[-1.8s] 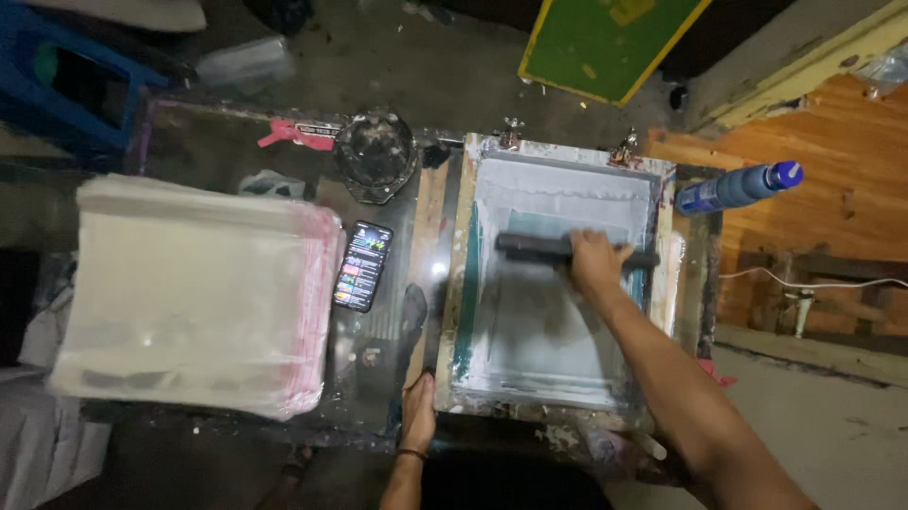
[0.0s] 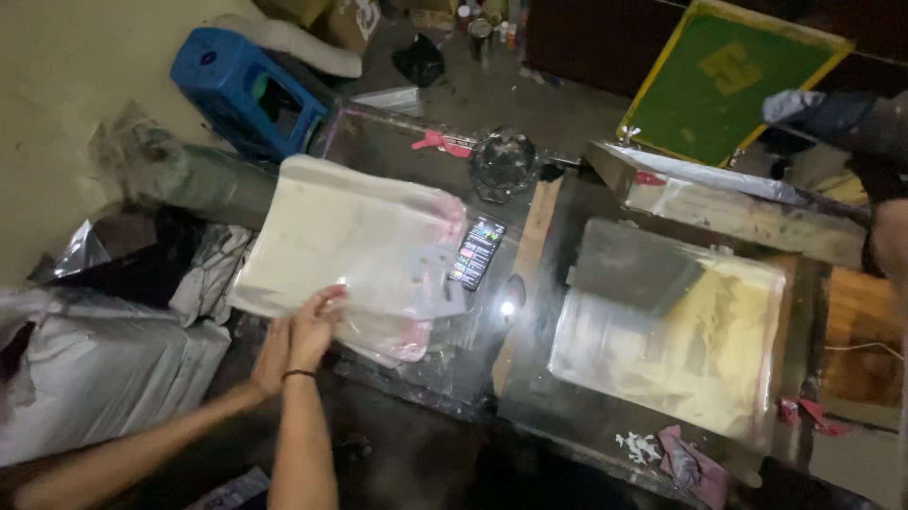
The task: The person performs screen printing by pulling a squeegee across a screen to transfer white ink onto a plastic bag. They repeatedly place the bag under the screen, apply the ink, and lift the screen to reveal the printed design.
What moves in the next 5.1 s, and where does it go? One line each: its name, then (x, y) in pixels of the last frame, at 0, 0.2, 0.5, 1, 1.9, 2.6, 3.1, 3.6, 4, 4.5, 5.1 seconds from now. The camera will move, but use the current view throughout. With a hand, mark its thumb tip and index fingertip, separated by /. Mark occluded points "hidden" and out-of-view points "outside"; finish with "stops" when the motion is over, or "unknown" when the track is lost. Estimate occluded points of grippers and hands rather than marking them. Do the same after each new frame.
black squeegee: hidden (846, 208) (745, 248) (671, 266) (673, 253) (752, 322) (785, 275) (821, 223) (853, 177) (729, 256) (649, 348)
wooden screen printing frame: hidden (714, 221) (677, 290) (651, 285) (651, 285) (699, 265) (704, 247) (708, 229) (712, 214) (674, 285) (647, 282)
clear plastic bag: (386, 269) (363, 272) (354, 284) hidden hidden hidden hidden hidden hidden hidden hidden
clear plastic bag: (670, 326) (670, 326) (670, 326) (670, 326) (670, 326) (670, 326) (705, 298) (557, 318) (355, 283) (361, 273) (361, 273)
left hand: (340, 316)/(344, 288) (323, 316)/(314, 291) (491, 353)/(490, 366) (527, 357)/(528, 366) (522, 363)/(518, 367) (577, 350)/(570, 316) (582, 339)/(585, 339) (437, 320)/(451, 298) (295, 327)/(299, 300) (530, 362)/(529, 378) (527, 354)/(525, 376)

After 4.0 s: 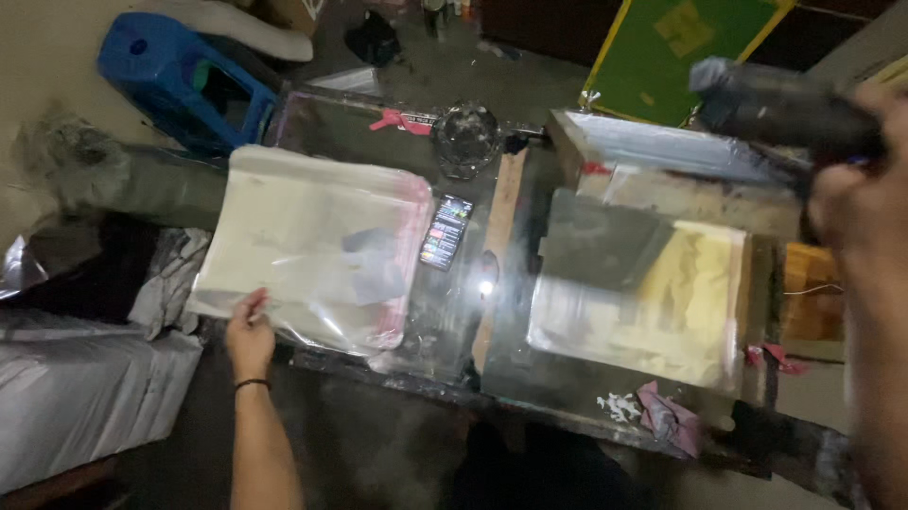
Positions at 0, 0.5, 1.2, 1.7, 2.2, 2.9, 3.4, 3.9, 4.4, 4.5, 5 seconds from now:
black squeegee: (816, 116) (698, 209) (626, 308) (630, 283) (633, 274) (829, 127) (861, 25) (866, 65) (839, 132) (828, 148) (664, 201)
wooden screen printing frame: (681, 167) (647, 243) (621, 243) (621, 243) (621, 243) (713, 175) (700, 127) (697, 154) (683, 168) (678, 175) (625, 248)
clear plastic bag: (641, 290) hidden hidden hidden hidden (624, 310) (609, 301) (555, 293) (345, 252) (335, 268) (342, 286)
left hand: (266, 320)/(267, 292) (512, 333)/(512, 349) (509, 325)/(508, 347) (508, 330)/(505, 349) (497, 333)/(497, 351) (539, 297)/(535, 299) (507, 326)/(501, 311) (458, 290)/(461, 268) (295, 303)/(278, 278) (292, 302)/(249, 280) (507, 319)/(502, 343)
right hand: (840, 168)/(841, 99) (696, 212)/(691, 192) (622, 313)/(617, 305) (622, 297)/(626, 279) (636, 284)/(627, 273) (825, 114)/(854, 84) (893, 64)/outside (893, 111)/(889, 34) (831, 180)/(845, 109) (831, 192)/(838, 123) (658, 207)/(654, 194)

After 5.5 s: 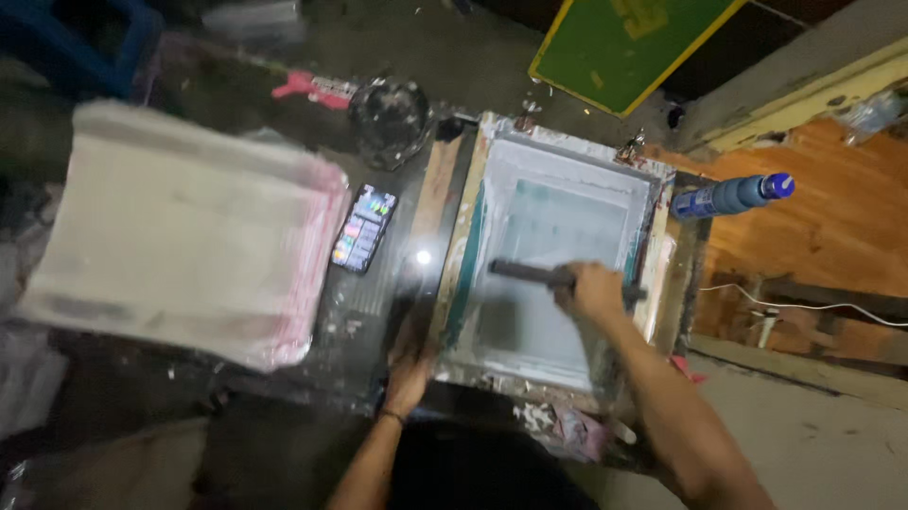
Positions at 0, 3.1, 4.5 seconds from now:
black squeegee: (567, 280) (732, 266) (558, 305)
wooden screen printing frame: (553, 265) (601, 228) (552, 248)
left hand: (433, 330)/(432, 341) (301, 300)/(307, 288) (432, 333)/(423, 349)
right hand: (564, 291)/(565, 278) (727, 282)/(734, 235) (550, 325)/(552, 307)

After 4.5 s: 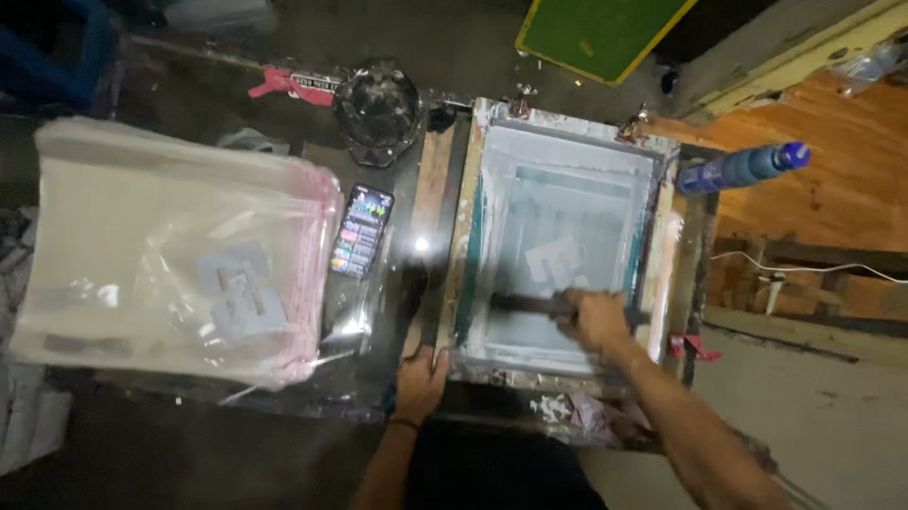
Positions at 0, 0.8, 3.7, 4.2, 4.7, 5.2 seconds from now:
black squeegee: (570, 307) (605, 378) (803, 224) (624, 177) (582, 271) (571, 319)
wooden screen printing frame: (559, 248) (586, 263) (637, 199) (572, 252) stops
left hand: (444, 351)/(436, 367) (419, 349)/(443, 342) (333, 335)/(335, 319) (448, 335)/(448, 362) (449, 341)/(448, 362) (458, 349)/(445, 349)
right hand: (563, 329)/(564, 310) (612, 390)/(614, 359) (818, 268)/(826, 192) (617, 193)/(620, 161) (576, 274)/(575, 261) (569, 333)/(566, 310)

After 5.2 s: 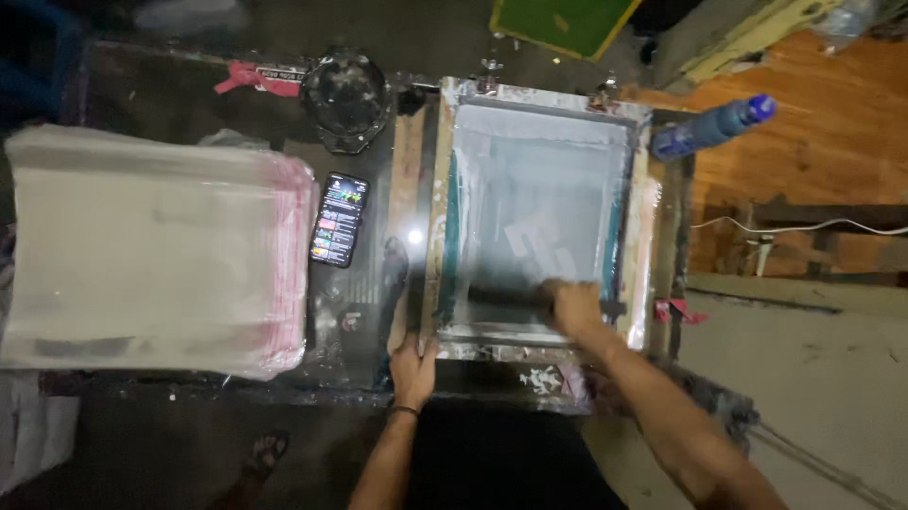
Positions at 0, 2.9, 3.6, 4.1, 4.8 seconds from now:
black squeegee: (546, 299) (688, 219) (549, 184) (535, 329) (543, 254)
wooden screen printing frame: (539, 224) (559, 206) (526, 229) stops
left hand: (436, 337)/(425, 338) (335, 339)/(345, 319) (418, 331)/(413, 352) (413, 327)/(416, 338) (400, 330)/(399, 353)
right hand: (544, 313)/(541, 290) (689, 260)/(691, 188) (542, 197)/(532, 185) (531, 338)/(526, 320) (543, 259)/(536, 265)

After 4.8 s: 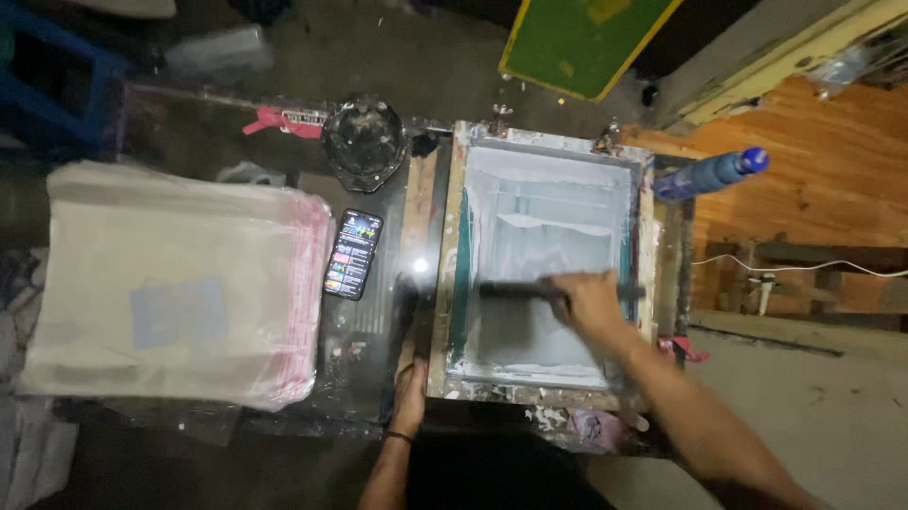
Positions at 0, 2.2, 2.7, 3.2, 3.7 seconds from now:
black squeegee: (560, 290) (734, 253) (585, 204) (555, 264) (553, 322)
wooden screen printing frame: (545, 266) (600, 219) (544, 276) (541, 263) (541, 263)
clear plastic bag: hidden (201, 349) (220, 330) hidden hidden
left hand: (418, 361)/(417, 384) (248, 438)/(176, 443) (435, 361)/(433, 385) (434, 364)/(431, 381) (432, 361)/(429, 367)
right hand: (560, 295)/(554, 301) (746, 301)/(753, 237) (582, 219)/(568, 193) (553, 270)/(539, 262) (549, 335)/(545, 324)

